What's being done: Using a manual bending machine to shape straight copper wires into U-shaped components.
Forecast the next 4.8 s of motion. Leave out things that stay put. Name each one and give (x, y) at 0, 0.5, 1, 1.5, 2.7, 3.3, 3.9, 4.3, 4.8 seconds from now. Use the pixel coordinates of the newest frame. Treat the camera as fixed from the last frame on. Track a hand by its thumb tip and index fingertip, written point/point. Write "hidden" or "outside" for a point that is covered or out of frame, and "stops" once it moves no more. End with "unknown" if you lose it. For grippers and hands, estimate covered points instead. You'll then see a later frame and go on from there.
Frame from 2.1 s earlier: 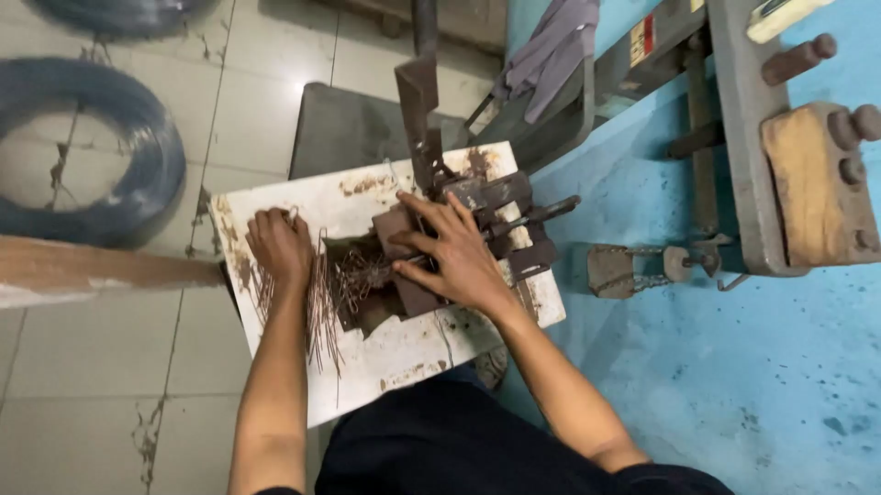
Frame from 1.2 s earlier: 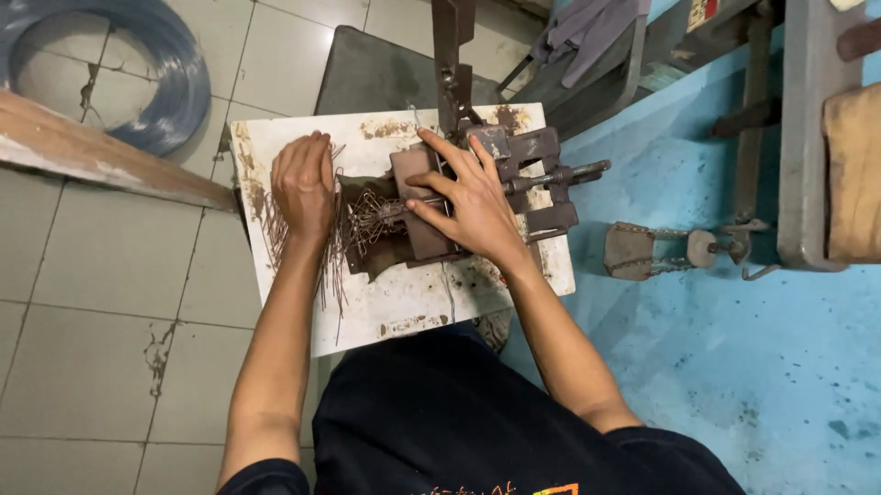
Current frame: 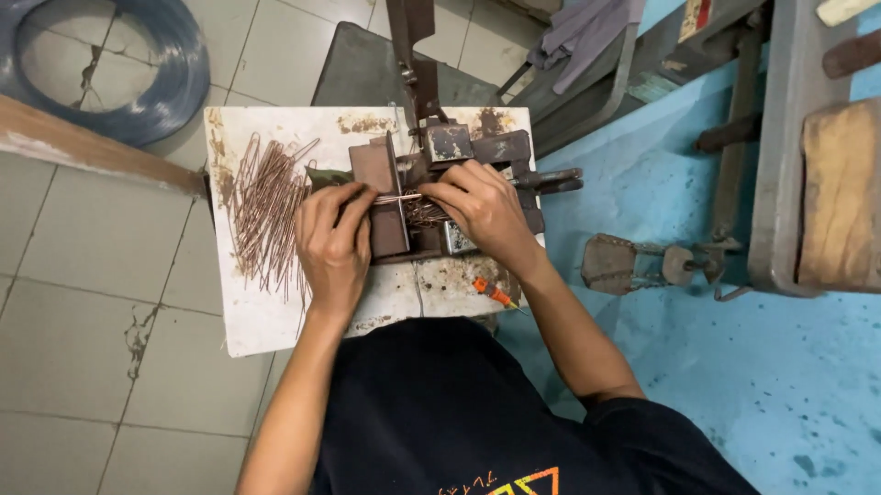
U-shaped copper wire: (392, 199) (385, 197) (428, 195) (409, 194) (402, 199) (404, 199) (406, 198) (406, 197) hidden
left hand: (364, 204)/(372, 197) (341, 208)/(347, 191) (400, 235)/(412, 196) (425, 221)/(403, 201) (384, 238)/(415, 187) (383, 233)/(420, 184) (390, 235)/(414, 191) (385, 236)/(415, 193) (391, 222)/(398, 170)
right hand: (430, 194)/(425, 194) (409, 194)/(416, 203) (453, 219)/(445, 191) (427, 271)/(424, 251) (578, 171)/(563, 167) (574, 170)/(560, 167) (575, 169)/(565, 165) (572, 170)/(560, 171) (560, 197)/(558, 180)

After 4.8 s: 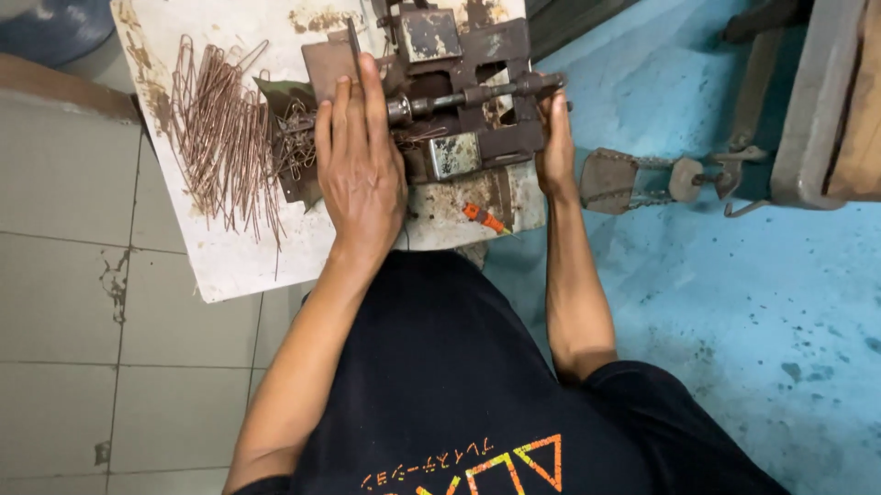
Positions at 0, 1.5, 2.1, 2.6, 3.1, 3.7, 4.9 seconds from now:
dark metal hand crank: (549, 85) (620, 84) (605, 77) (609, 65) outside (523, 90) (554, 145)
hinged metal clamp lever with handle: outside outside outside outside (439, 115) (432, 120) (441, 123)
left hand: (362, 143)/(362, 71) (445, 89)/outside outside outside (514, 220)/(509, 231) (516, 224)/(493, 235) (509, 210)/(504, 234)
right hand: (560, 102)/(557, 82) (658, 117)/(696, 87) (671, 66)/(681, 63) (670, 48)/(682, 54) outside (513, 112)/(517, 109) (569, 216)/(563, 190)

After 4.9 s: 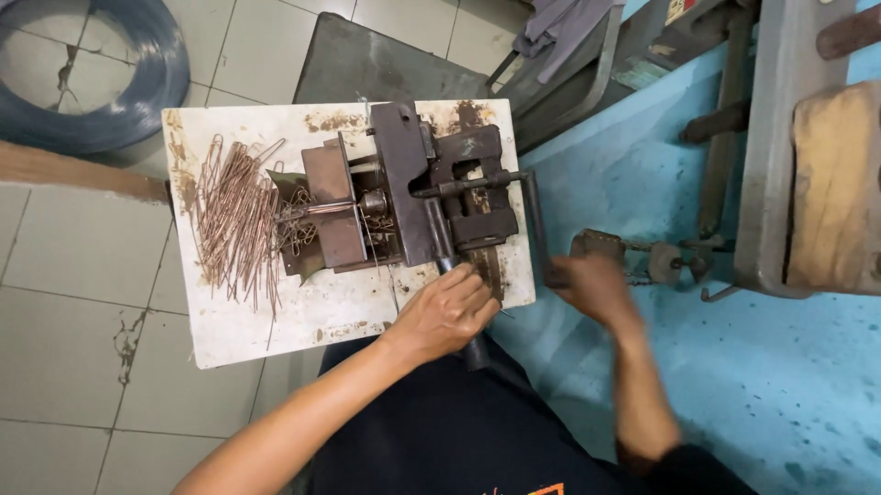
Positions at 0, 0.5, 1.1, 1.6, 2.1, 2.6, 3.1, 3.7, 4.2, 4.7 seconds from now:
dark metal hand crank: (537, 227) (518, 123) (568, 195) (515, 171) (563, 187) (522, 173) (552, 221) (525, 115) (525, 175) (531, 216)
left hand: (483, 287)/(478, 309) (496, 299)/(472, 322) (495, 303)/(475, 313) (495, 305)/(475, 316) (491, 291)/(470, 313) (487, 285)/(467, 317) (487, 302)/(469, 316) (487, 291)/(473, 319) (487, 287)/(468, 323) (502, 302)/(478, 314)
right hand: (553, 292)/(548, 268) (540, 68)/(526, 53) (614, 216)/(629, 208) (495, 133)/(495, 131) (631, 205)/(627, 207) (504, 119)/(498, 121) (598, 283)/(607, 276) (546, 49)/(534, 43) (504, 111)/(503, 124) (527, 268)/(533, 261)

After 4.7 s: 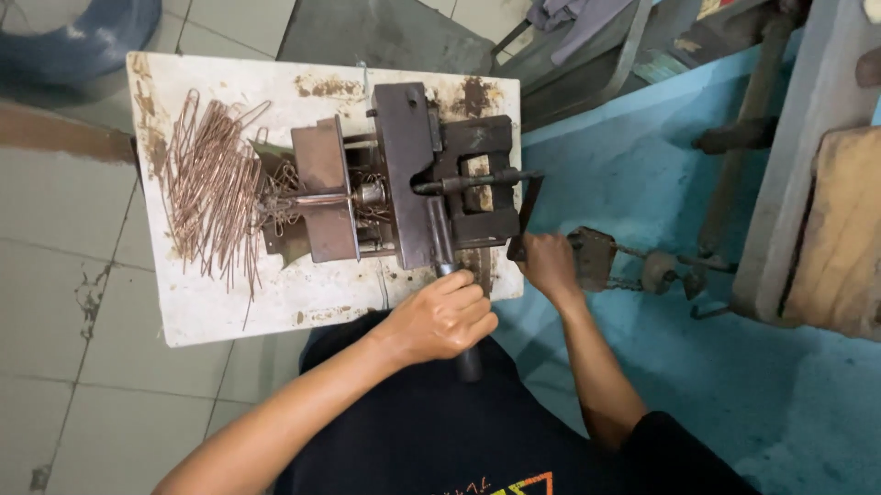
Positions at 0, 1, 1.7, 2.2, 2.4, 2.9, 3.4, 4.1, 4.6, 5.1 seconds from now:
dark metal hand crank: (529, 206) (512, 174) (549, 167) (537, 177) stops
hinged metal clamp lever with handle: (434, 203) outside outside stops
U-shaped copper wire: hidden hidden hidden hidden hidden hidden hidden (152, 78) (336, 187) (334, 200)
left hand: (500, 314)/(473, 322) outside (506, 192)/(521, 168) (366, 293)/(386, 272) (327, 301)/(347, 285) (221, 229)/(224, 212) (249, 122)/(251, 110) (108, 57)/(101, 37) (320, 191)/(306, 178) (315, 221)/(326, 204)
right hand: (519, 260)/(526, 253) (528, 157)/(508, 149) (579, 154)/(578, 149) (380, 213)/(382, 197) (362, 206)/(366, 202) (382, 203)/(354, 168) (368, 196)/(362, 188) (358, 192)/(358, 165) (353, 206)/(345, 184) (367, 205)/(368, 201)

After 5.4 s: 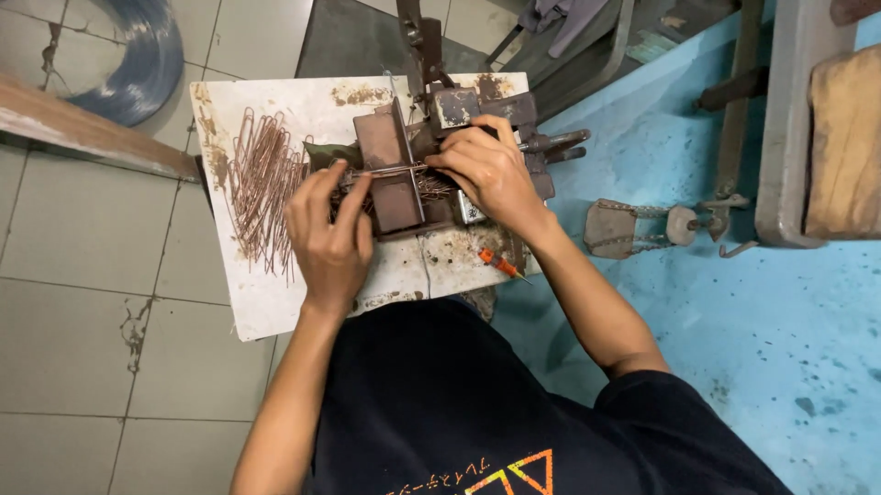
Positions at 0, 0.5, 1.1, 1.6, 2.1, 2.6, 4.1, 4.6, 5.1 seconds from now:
dark metal hand crank: (566, 143) (566, 143) (566, 143) (566, 143) (571, 141) (562, 138) hidden (567, 163) (592, 147)
U-shaped copper wire: (394, 170) (413, 164) (416, 169) (428, 167) (419, 169) (420, 173) hidden hidden hidden
left hand: (346, 199)/(364, 176) (402, 204)/(414, 163) (396, 207)/(405, 161) (444, 189)/(429, 153) (418, 187)/(424, 141) (418, 197)/(424, 158) (409, 194)/(428, 151) (398, 203)/(418, 134) (387, 206)/(431, 138)
right hand: (435, 167)/(433, 165) (418, 171)/(421, 168) (455, 197)/(459, 199) (425, 253)/(427, 231) (599, 138)/(617, 126) (578, 136)/(578, 123) unknown

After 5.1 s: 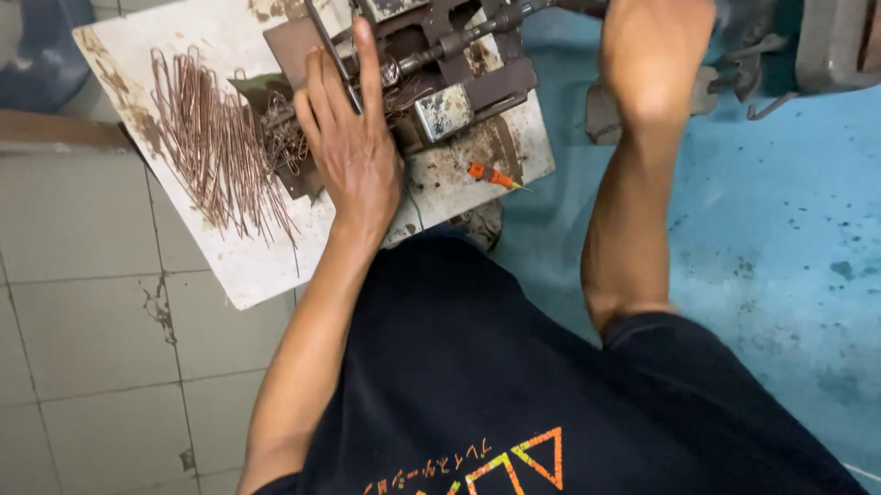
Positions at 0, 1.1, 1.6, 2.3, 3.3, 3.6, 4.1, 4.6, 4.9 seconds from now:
dark metal hand crank: (575, 4) outside (554, 21) outside outside outside outside outside (509, 33)
hinged metal clamp lever with handle: outside outside outside outside outside outside outside (422, 65) (420, 80)
left hand: (335, 138)/(357, 36) (336, 139)/(361, 40) (349, 132)/(366, 41) (337, 134)/(365, 30) outside unknown
right hand: (612, 30)/(623, 34) outside (579, 76)/(590, 21) outside outside outside outside outside (510, 50)/(504, 45)

